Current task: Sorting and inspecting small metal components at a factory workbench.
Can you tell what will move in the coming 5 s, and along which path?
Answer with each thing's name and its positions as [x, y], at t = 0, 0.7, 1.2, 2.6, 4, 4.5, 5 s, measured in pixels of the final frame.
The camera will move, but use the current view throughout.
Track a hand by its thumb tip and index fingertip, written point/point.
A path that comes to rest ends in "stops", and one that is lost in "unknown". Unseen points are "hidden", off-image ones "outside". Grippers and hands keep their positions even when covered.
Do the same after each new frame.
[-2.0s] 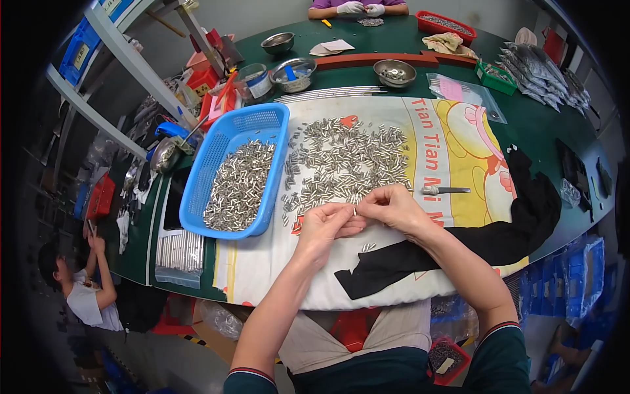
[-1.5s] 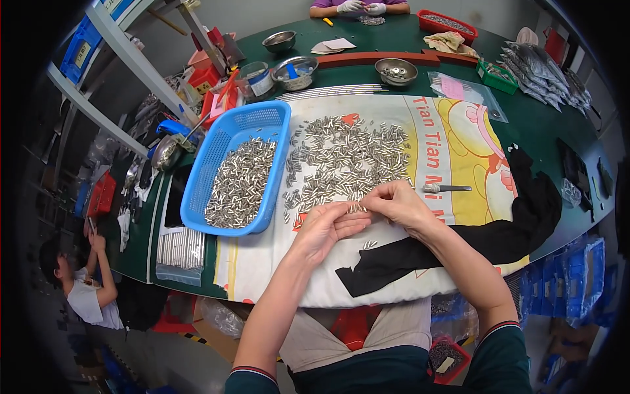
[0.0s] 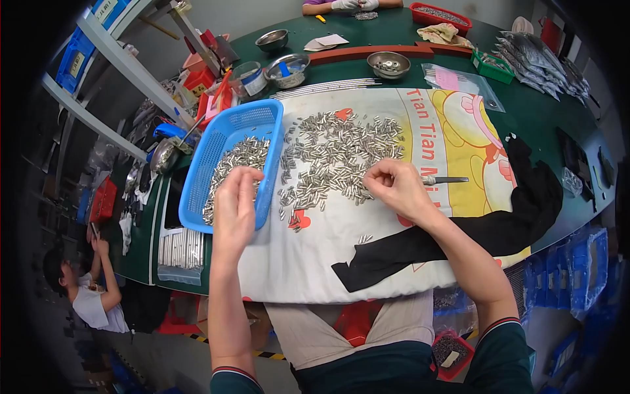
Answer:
left hand: [256, 177]/[262, 181] [342, 201]/[346, 193] [341, 211]/[341, 204] [334, 201]/[333, 196] [322, 199]/[324, 193] [331, 210]/[332, 207] [332, 215]/[335, 209]
right hand: [365, 180]/[370, 183] [368, 189]/[368, 186] [365, 195]/[364, 189] [350, 227]/[356, 226] [357, 202]/[357, 197] [367, 188]/[368, 184] [367, 201]/[365, 199]

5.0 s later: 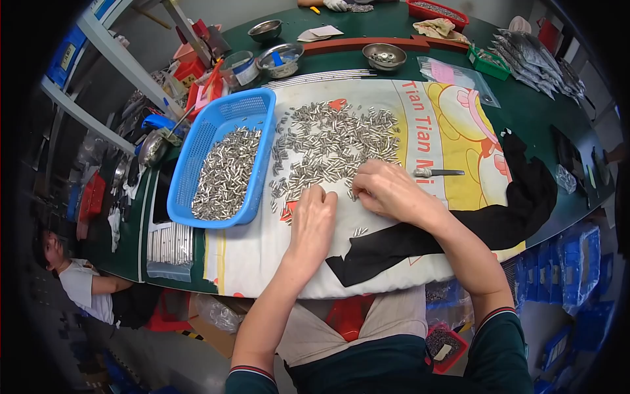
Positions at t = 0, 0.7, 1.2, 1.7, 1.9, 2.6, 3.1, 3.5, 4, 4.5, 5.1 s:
left hand: [326, 207]/[329, 201] [342, 203]/[346, 197] [342, 202]/[345, 194] [338, 210]/[341, 205] [338, 211]/[340, 207] [336, 209]/[337, 204] [328, 191]/[331, 185] [327, 190]/[329, 182] [327, 191]/[329, 180] [329, 190]/[336, 188] [324, 189]/[337, 190]
right hand: [363, 193]/[360, 191] [364, 191]/[366, 189] [368, 195]/[370, 191] [355, 198]/[359, 196] [357, 203]/[357, 196] [357, 203]/[354, 200] [340, 190]/[339, 185] [339, 190]/[337, 182] [338, 192]/[337, 185] [340, 194]/[340, 196] [345, 191]/[343, 197]

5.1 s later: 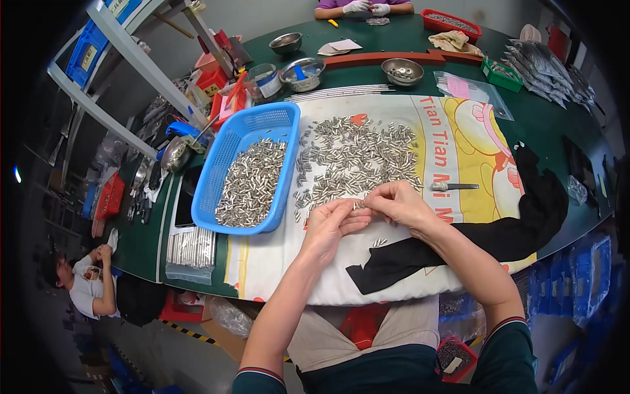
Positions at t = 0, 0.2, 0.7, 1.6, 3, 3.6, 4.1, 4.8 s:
left hand: [346, 201]/[357, 202] [345, 201]/[357, 202] [344, 201]/[359, 204] [341, 201]/[357, 206] [345, 204]/[350, 196] [340, 213]/[344, 205] [347, 208]/[347, 205] [356, 207]/[356, 206]
right hand: [366, 203]/[363, 209] [363, 204]/[363, 208] [358, 205]/[365, 211] [360, 205]/[364, 210] [371, 212]/[372, 208] [356, 201]/[354, 195] [358, 201]/[360, 197] [378, 211]/[379, 206]

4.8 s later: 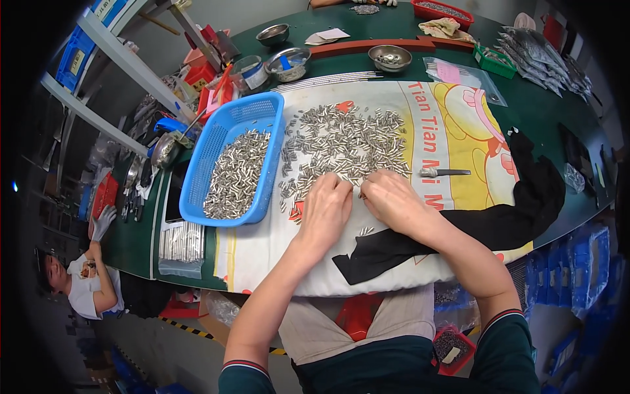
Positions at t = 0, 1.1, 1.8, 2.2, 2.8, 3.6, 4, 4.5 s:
left hand: [342, 195]/[343, 194] [356, 201]/[355, 199] [353, 213]/[355, 206] [336, 186]/[339, 180] [336, 190]/[339, 180] [340, 190]/[346, 189] [342, 192]/[347, 193] [341, 191]/[349, 195]
right hand: [365, 199]/[366, 194] [376, 202]/[375, 201] [375, 205]/[376, 205] [350, 186]/[349, 178] [348, 188]/[347, 181] [348, 196]/[353, 193] [350, 198]/[352, 197] [350, 196]/[356, 203]

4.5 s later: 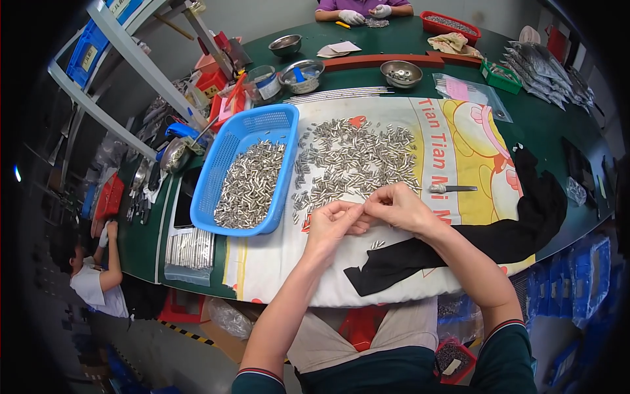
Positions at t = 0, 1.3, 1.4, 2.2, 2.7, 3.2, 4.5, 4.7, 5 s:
left hand: [353, 205]/[361, 209] [350, 208]/[363, 214] [350, 208]/[363, 214] [348, 208]/[363, 211] [345, 204]/[361, 209] [346, 204]/[360, 212] [344, 217]/[347, 209] stops
right hand: [362, 210]/[368, 217] [362, 209]/[374, 219] [362, 209]/[374, 220] [362, 211]/[367, 212] [365, 201]/[365, 204] [369, 194]/[369, 195] [391, 202]/[394, 202] [397, 215]/[401, 214] [393, 218]/[396, 217]

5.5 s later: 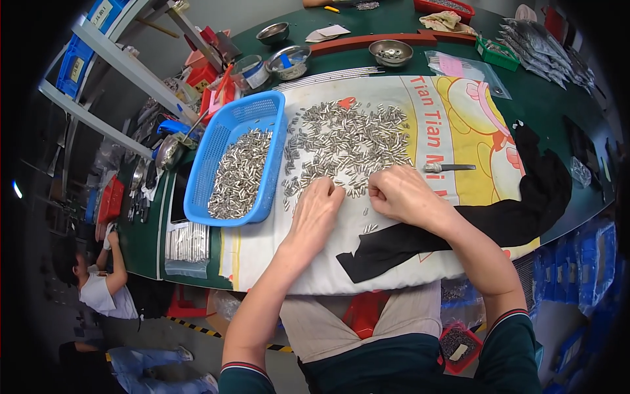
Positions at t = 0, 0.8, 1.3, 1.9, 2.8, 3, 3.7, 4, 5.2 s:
left hand: [334, 201]/[335, 198] [331, 202]/[332, 199] [342, 194]/[343, 190] [346, 192]/[346, 190] [337, 209]/[339, 206] [339, 206]/[343, 201] [338, 209]/[340, 206] [341, 212]/[341, 213] [333, 198]/[335, 193]
right hand: [374, 196]/[376, 195] [380, 207]/[379, 205] [392, 180]/[392, 179] [389, 186]/[388, 185] [381, 196]/[379, 191] [382, 198]/[380, 193] [383, 191]/[382, 189] [383, 192]/[382, 190] [374, 185]/[373, 182]

